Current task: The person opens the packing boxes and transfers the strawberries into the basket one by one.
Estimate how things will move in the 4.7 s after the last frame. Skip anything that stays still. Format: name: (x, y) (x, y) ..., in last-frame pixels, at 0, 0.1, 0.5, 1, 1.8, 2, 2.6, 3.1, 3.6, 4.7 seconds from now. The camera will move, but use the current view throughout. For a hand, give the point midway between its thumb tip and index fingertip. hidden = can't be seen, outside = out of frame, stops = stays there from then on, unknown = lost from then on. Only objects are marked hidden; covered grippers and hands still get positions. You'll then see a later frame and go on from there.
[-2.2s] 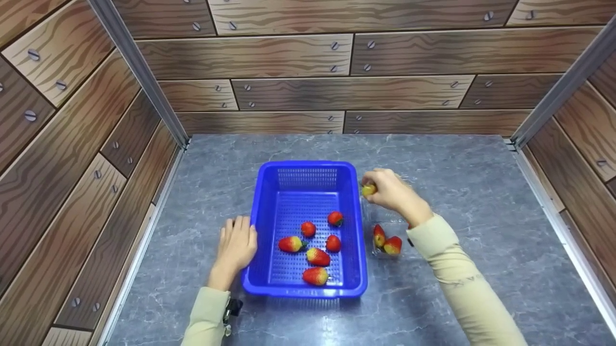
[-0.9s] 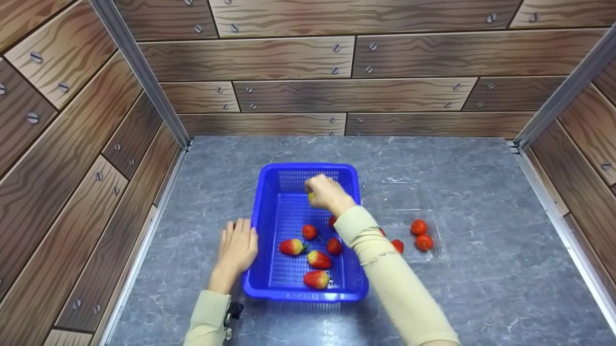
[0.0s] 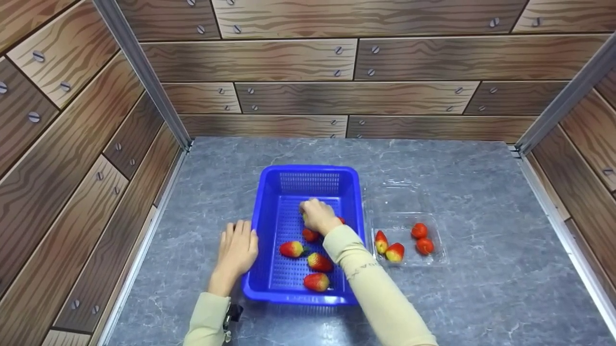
red and yellow strawberry: (395, 252) (395, 252) (395, 252) (395, 252) (395, 252) (395, 252) (395, 252) (394, 251) (394, 250) (398, 239)
right hand: (314, 218) (315, 218) (316, 215) (313, 199) (368, 186) (383, 195) (399, 240) (397, 252) (396, 252) (399, 243)

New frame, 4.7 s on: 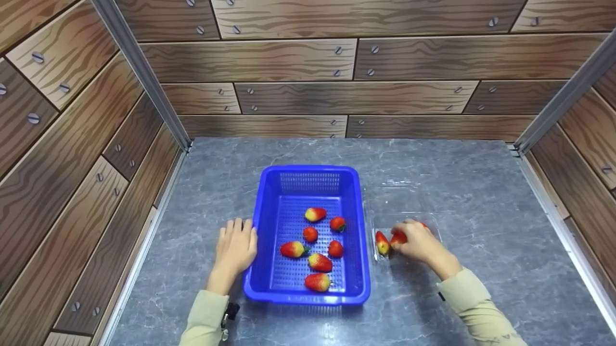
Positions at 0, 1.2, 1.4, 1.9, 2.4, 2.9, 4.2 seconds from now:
red and yellow strawberry: (398, 238) (339, 217) (333, 222) (323, 234) (324, 238) stops
right hand: (400, 242) (342, 220) (336, 226) (328, 239) (329, 242) (330, 242) (354, 212)

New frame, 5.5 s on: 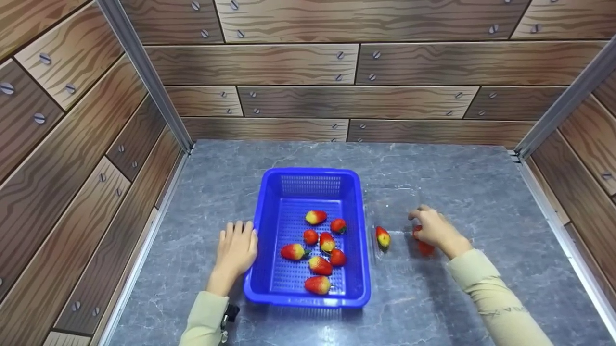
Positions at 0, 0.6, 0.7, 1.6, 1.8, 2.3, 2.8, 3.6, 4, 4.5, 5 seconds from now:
small red strawberry: (418, 232) (418, 236) (417, 236) (407, 229) (400, 224) (376, 215) (349, 213) (307, 242) (293, 258) (291, 268) (293, 272)
right hand: (419, 229) (423, 240) (421, 242) (408, 235) (401, 229) (377, 219) (351, 217) (312, 249) (304, 264) (304, 275) (305, 276)

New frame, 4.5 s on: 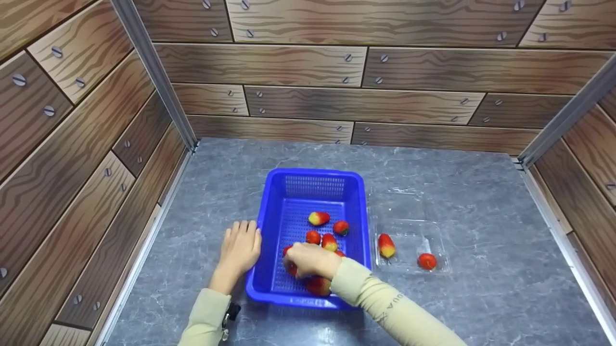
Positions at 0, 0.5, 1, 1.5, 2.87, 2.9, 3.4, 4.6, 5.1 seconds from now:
small red strawberry: (427, 261) (427, 261) (427, 261) (427, 261) (427, 261) (427, 261) (425, 262) (419, 248) (420, 232)
right hand: (305, 275) (306, 277) (304, 268) (310, 250) (416, 242) (417, 244) (425, 262) (421, 253) (425, 238)

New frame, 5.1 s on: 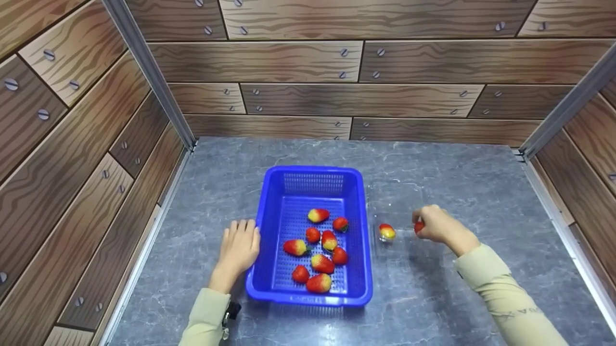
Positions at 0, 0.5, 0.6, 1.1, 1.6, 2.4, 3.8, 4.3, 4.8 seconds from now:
small red strawberry: (420, 227) (397, 205) (390, 201) (351, 193) (312, 193) (286, 223) (288, 228) stops
right hand: (425, 233) (403, 213) (395, 209) (358, 200) (319, 200) (295, 227) (306, 206) (364, 192) (398, 216)

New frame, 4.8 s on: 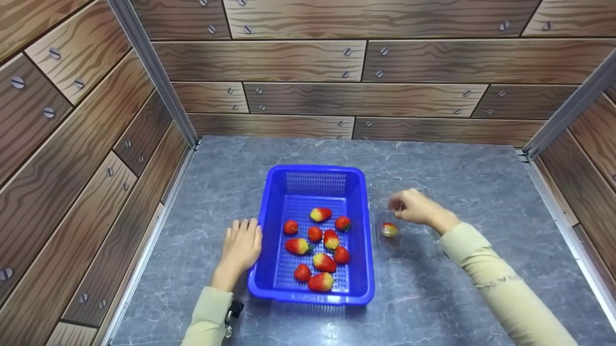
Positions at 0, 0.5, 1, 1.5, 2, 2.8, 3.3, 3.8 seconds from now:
red and yellow strawberry: (389, 230) (389, 230) (390, 231) (396, 209) (381, 189) (316, 202) (292, 236) (283, 257)
right hand: (400, 216) (396, 233) (395, 235) (403, 218) (385, 197) (323, 210) (301, 243) (293, 263)

